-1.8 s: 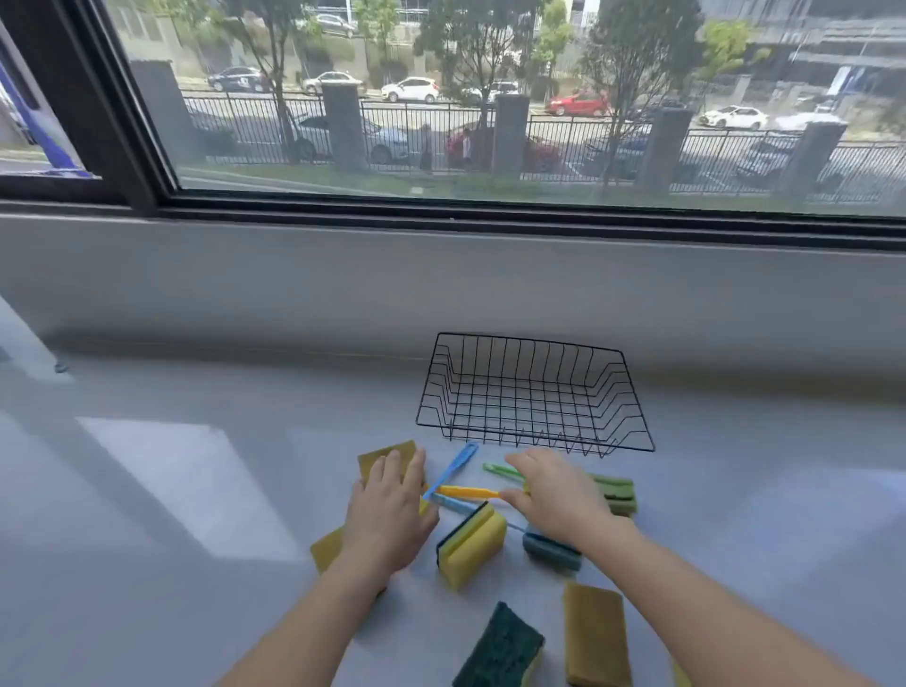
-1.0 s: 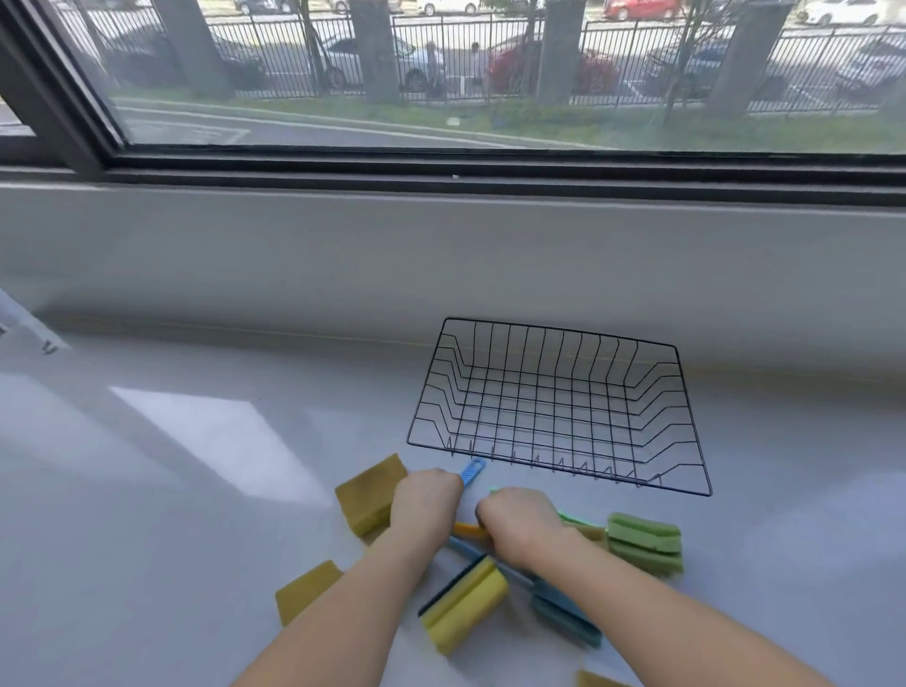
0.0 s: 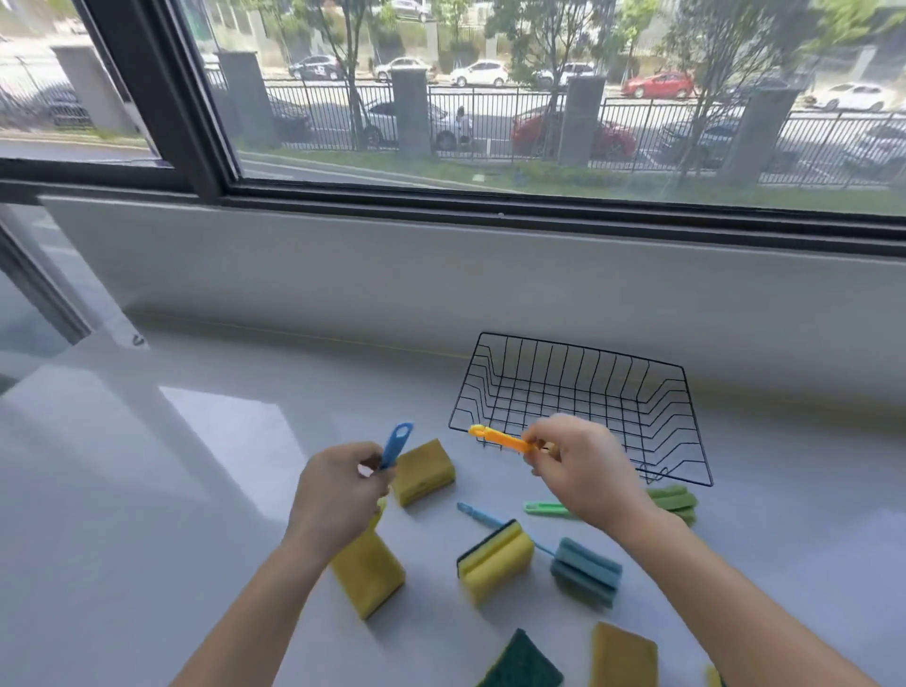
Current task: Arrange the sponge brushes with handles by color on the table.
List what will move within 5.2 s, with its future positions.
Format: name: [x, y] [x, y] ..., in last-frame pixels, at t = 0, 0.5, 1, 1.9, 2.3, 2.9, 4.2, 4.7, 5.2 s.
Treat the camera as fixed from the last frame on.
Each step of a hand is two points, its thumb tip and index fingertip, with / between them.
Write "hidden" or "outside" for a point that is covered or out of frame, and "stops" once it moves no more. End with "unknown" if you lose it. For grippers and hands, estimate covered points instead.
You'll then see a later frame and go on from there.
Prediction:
yellow sponge brush with blue handle: [382, 473] [232, 556] [160, 638] [192, 627] [197, 592] stops
brown sponge brush with orange handle: [545, 452] [354, 526] [269, 604] [246, 624] [245, 589] stops
blue sponge brush with light blue handle: [545, 550] [545, 550] [545, 550] [545, 550] [545, 550] [545, 550] [544, 550] [543, 549] [539, 519]
green sponge brush with green handle: [654, 506] [654, 506] [654, 506] [654, 506] [654, 506] [654, 506] [615, 505] [616, 506] [640, 501]
left hand: [389, 471]/[393, 473] [235, 562]/[251, 570] outside/[174, 667] [191, 662]/[206, 620] [177, 666]/[182, 628] [248, 625]/[251, 585] [471, 498]/[485, 492] [475, 506]/[481, 508] [464, 487]/[468, 492]
right hand: [530, 450]/[523, 451] [349, 530]/[347, 529] [280, 624]/[265, 600] [251, 647]/[249, 621] [250, 631]/[252, 611] [295, 617]/[301, 584] [592, 504]/[593, 512] [598, 504]/[600, 506] [624, 496]/[622, 501]

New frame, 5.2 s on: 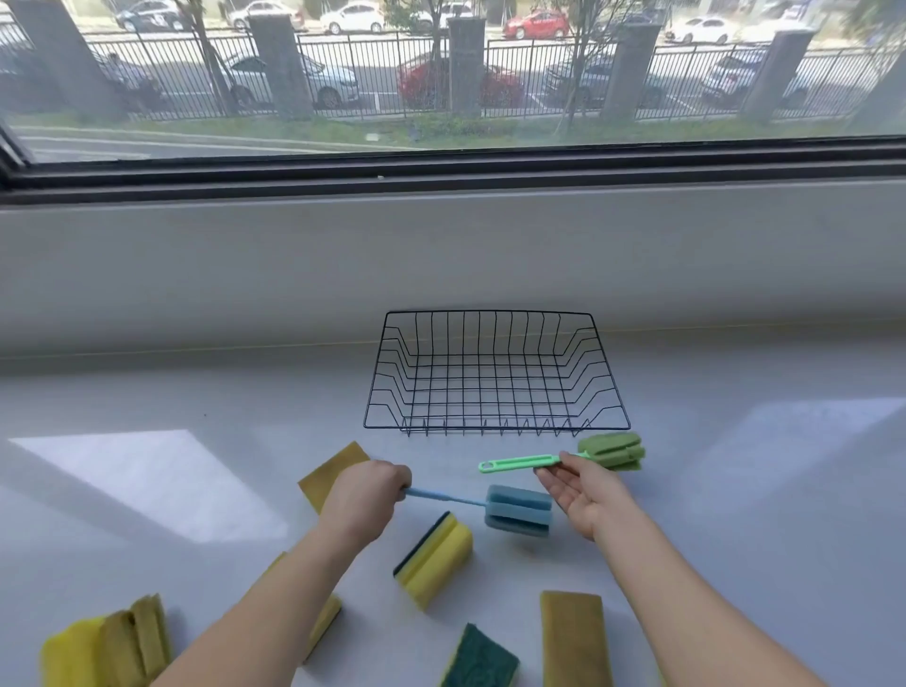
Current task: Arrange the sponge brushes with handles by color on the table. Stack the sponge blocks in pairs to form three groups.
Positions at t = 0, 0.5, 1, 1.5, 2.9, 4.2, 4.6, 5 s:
blue sponge brush with light blue handle: [473, 503] [408, 504] [219, 571] outside outside outside stops
green sponge brush with green handle: [568, 458] [558, 464] [422, 475] [218, 624] [217, 663] [207, 660] stops
yellow sponge block with green scouring pad: [480, 662] [480, 662] [480, 662] [480, 662] [480, 662] [480, 662] [492, 679] [526, 609]
yellow sponge block with green scouring pad: [575, 639] [575, 639] [575, 639] [575, 639] [575, 639] [575, 639] [568, 641] [613, 566]
left hand: [391, 488]/[397, 491] [329, 527]/[339, 529] [187, 668]/[188, 666] outside outside outside/[415, 633] outside/[485, 634] [552, 640]/[517, 569]
right hand: [553, 458]/[551, 463] [547, 464]/[545, 470] [408, 491]/[406, 497] [213, 641]/[221, 653] [206, 681]/[228, 638] [494, 616]/[492, 580] outside/[550, 598] [612, 585]/[626, 546]

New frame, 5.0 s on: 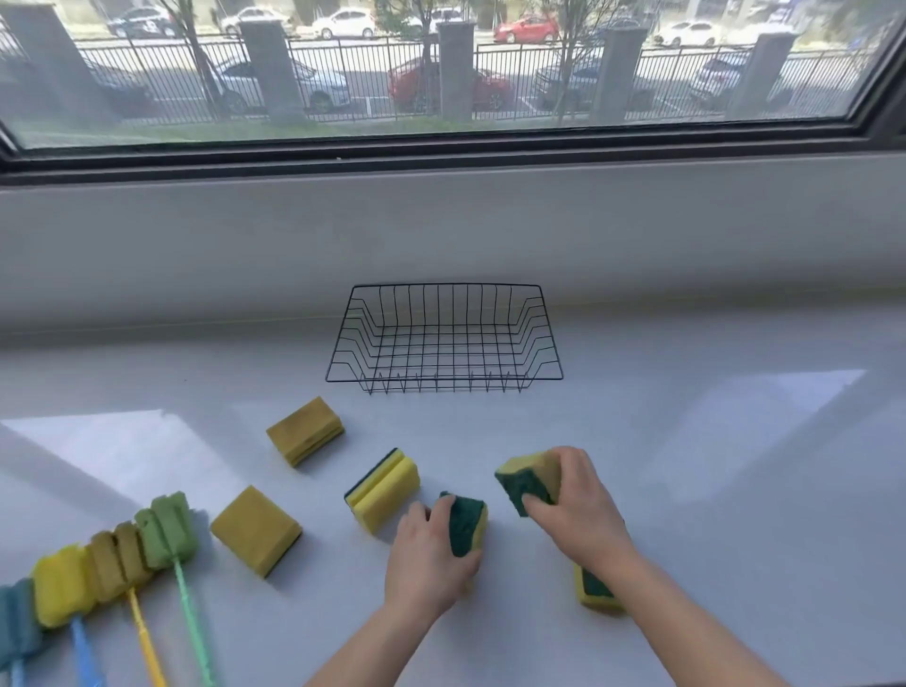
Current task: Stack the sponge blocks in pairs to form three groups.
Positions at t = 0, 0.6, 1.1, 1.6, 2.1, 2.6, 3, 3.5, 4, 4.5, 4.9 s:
yellow sponge block with green scouring pad: [462, 525] [511, 521] [523, 529] [527, 531] [546, 485] [546, 488] [547, 480] stops
yellow sponge block with green scouring pad: [531, 482] [541, 479] [531, 484] [534, 483] [552, 440] stops
yellow sponge block with green scouring pad: [382, 490] [382, 490] [382, 490] [382, 490] [382, 490] [382, 490] [382, 490] [398, 486] [418, 520] [426, 531] [426, 556]
yellow sponge block with green scouring pad: [599, 586] [599, 586] [599, 586] [599, 586] [599, 586] [599, 586] [599, 586] [593, 558] [504, 520] [450, 508] [427, 511]
left hand: [479, 546]/[454, 492] [509, 536]/[488, 488] [521, 540]/[526, 500] [530, 511]/[521, 467] [552, 462]/[547, 428] [544, 461]/[517, 431] [444, 482]/[446, 450] [400, 506]/[384, 470] [405, 529]/[386, 493] [424, 554]/[414, 521] [405, 568]/[412, 527]
right hand: [528, 496]/[541, 464] [529, 457]/[533, 453] [521, 460]/[514, 461] [528, 471]/[536, 452] [547, 431]/[555, 413] [553, 425]/[568, 410] [594, 480]/[602, 463] [580, 555]/[600, 515] [496, 521]/[512, 469] [437, 508]/[459, 461] [408, 520]/[434, 465]

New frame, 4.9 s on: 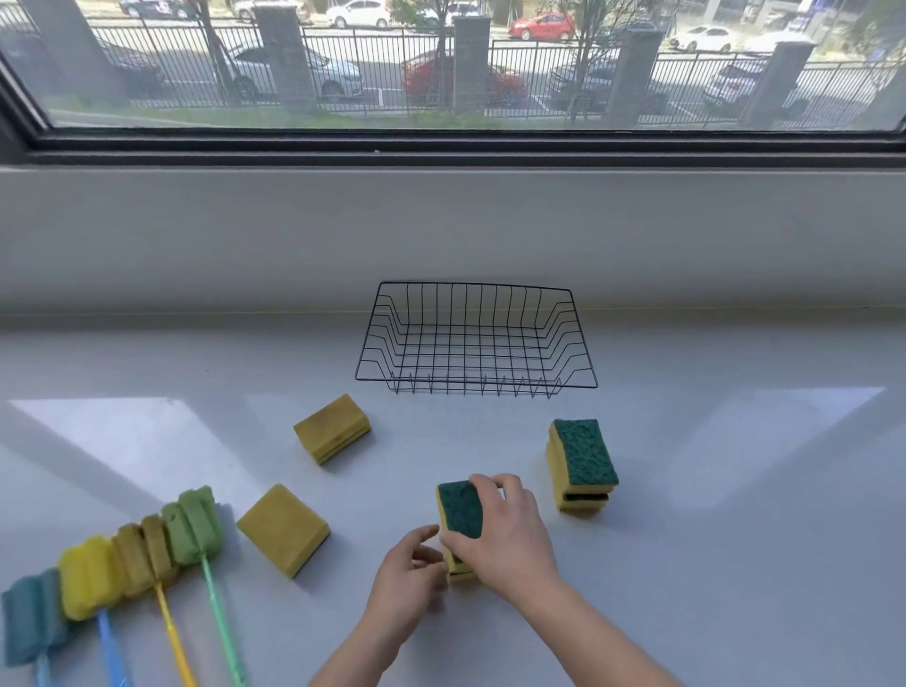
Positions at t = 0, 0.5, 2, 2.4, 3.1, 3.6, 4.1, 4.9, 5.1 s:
yellow sponge block with green scouring pad: [457, 564] [473, 563] [504, 502] hidden hidden [518, 500] stops
yellow sponge block with green scouring pad: [464, 520] [469, 521] [512, 457] stops
yellow sponge block with green scouring pad: [283, 530] [283, 530] [283, 530] [283, 530] [292, 520] [296, 513] [313, 526] [348, 529] [348, 529]
yellow sponge block with green scouring pad: [331, 429] [331, 429] [331, 429] [331, 429] [328, 431] [339, 450] [391, 447] [350, 487] [355, 493]
left hand: [439, 576]/[443, 534] [460, 527]/[449, 503] [479, 464]/[460, 441] [365, 481]/[354, 449] [305, 546]/[285, 488] [262, 502]/[286, 508] [286, 501]/[279, 488] [297, 520]/[294, 506] [304, 521]/[298, 502]
right hand: [445, 528]/[469, 472] [478, 515]/[491, 495] [516, 446]/[521, 409] [468, 447]/[475, 411] [346, 454]/[325, 412] [341, 457]/[332, 429] [402, 431]/[380, 442] [347, 470]/[347, 475] [355, 474]/[355, 492]

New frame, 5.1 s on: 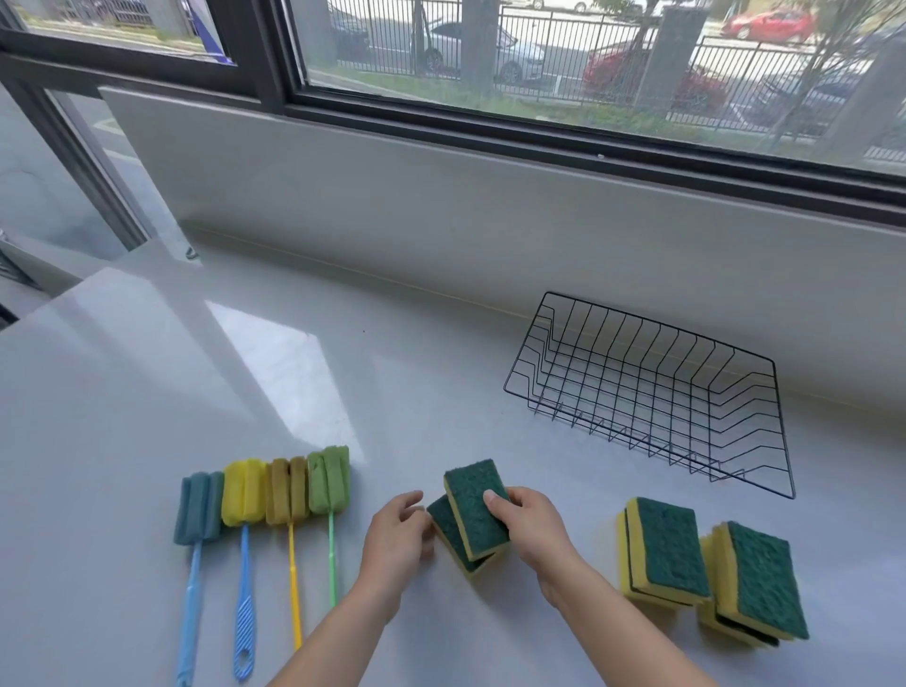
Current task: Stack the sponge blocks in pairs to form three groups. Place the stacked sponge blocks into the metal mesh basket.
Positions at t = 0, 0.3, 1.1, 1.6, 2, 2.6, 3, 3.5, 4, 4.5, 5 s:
yellow sponge block with green scouring pad: [736, 623] [736, 623] [736, 623] [717, 620] [710, 622] [692, 611] stops
yellow sponge block with green scouring pad: [759, 579] [759, 579] [759, 579] [740, 573] [735, 573] [737, 560] stops
yellow sponge block with green scouring pad: [651, 589] [651, 589] [651, 589] [651, 589] [651, 589] [638, 588] [637, 588] [630, 589] [625, 577] [607, 561] [627, 489]
yellow sponge block with green scouring pad: [667, 548] [667, 548] [667, 548] [667, 548] [667, 548] [668, 549] [660, 548] [652, 550] [647, 538] [627, 520] [650, 449]
yellow sponge block with green scouring pad: [459, 540] [473, 557] [566, 576] [619, 581] [626, 584] [632, 586] [626, 585] [624, 585] [613, 579] [595, 553] [606, 468]
yellow sponge block with green scouring pad: [477, 509] [481, 520] [571, 528] [616, 531] [622, 532] [620, 532] [615, 536] [614, 535] [594, 523] [573, 494] [586, 420]
left hand: [424, 518]/[421, 494] [447, 525]/[437, 495] [568, 555]/[565, 511] [608, 556]/[609, 507] [625, 561]/[583, 476] [619, 584]/[620, 475] [606, 586]/[614, 494] [604, 577]/[614, 498] [590, 567]/[596, 487] [565, 538]/[575, 452] [571, 459]/[590, 378]
right hand: [487, 494]/[482, 512] [488, 508]/[495, 497] [681, 529]/[673, 499] [749, 585]/[786, 551] [749, 574]/[787, 536] [663, 607]/[662, 499] [661, 605]/[659, 519] [654, 580]/[648, 519] [643, 570]/[645, 513] [627, 567]/[625, 493] [643, 490]/[645, 414]

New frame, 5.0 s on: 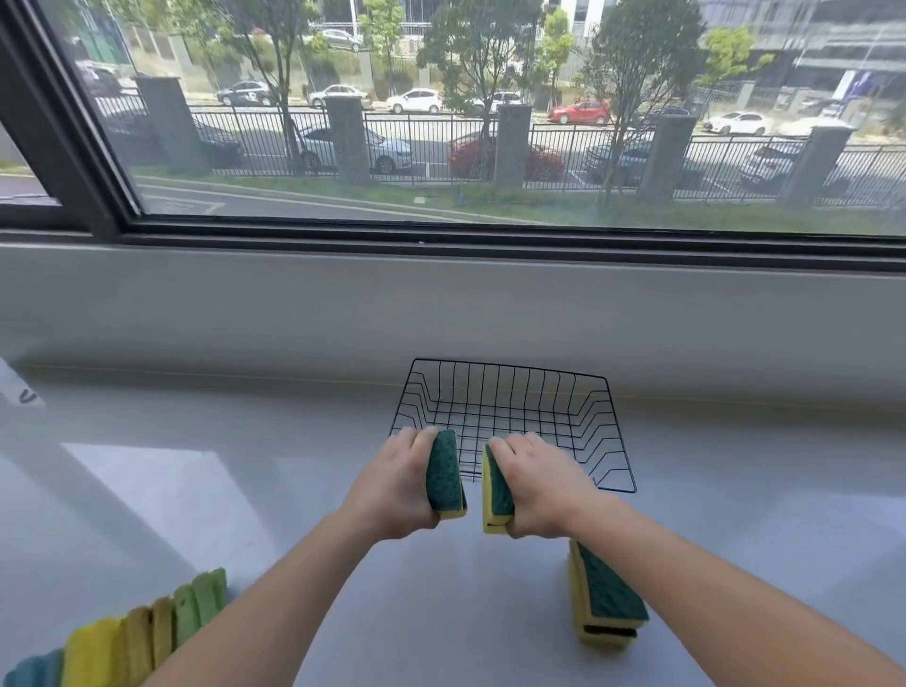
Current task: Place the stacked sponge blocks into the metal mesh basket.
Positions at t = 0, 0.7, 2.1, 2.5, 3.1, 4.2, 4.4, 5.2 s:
yellow sponge block with green scouring pad: [604, 628] [604, 628] [604, 628] [604, 628] [604, 628] [591, 634] [581, 607] [547, 457]
yellow sponge block with green scouring pad: [609, 585] [609, 585] [609, 585] [609, 585] [609, 585] [593, 581] [585, 556] [549, 410]
yellow sponge block with green scouring pad: [497, 527] [497, 452] [479, 433] stops
yellow sponge block with green scouring pad: [503, 484] [500, 419] [482, 403] [491, 401] stops
yellow sponge block with green scouring pad: [452, 514] [458, 432] [445, 427] stops
yellow sponge block with green scouring pad: [443, 473] [457, 400] [442, 398] stops
left hand: [437, 513]/[440, 433] [455, 426]/[453, 377] [450, 433]/[442, 370] [443, 426]/[443, 373] [479, 459]/[474, 405] [591, 592]/[581, 576] [583, 567]/[578, 545] [525, 419]/[509, 395]
right hand: [504, 524]/[494, 453] [495, 436]/[492, 384] [462, 424]/[485, 364] [467, 433]/[488, 370] [510, 443]/[527, 405] [599, 579]/[608, 576] [594, 552]/[599, 545] [549, 402]/[566, 400]

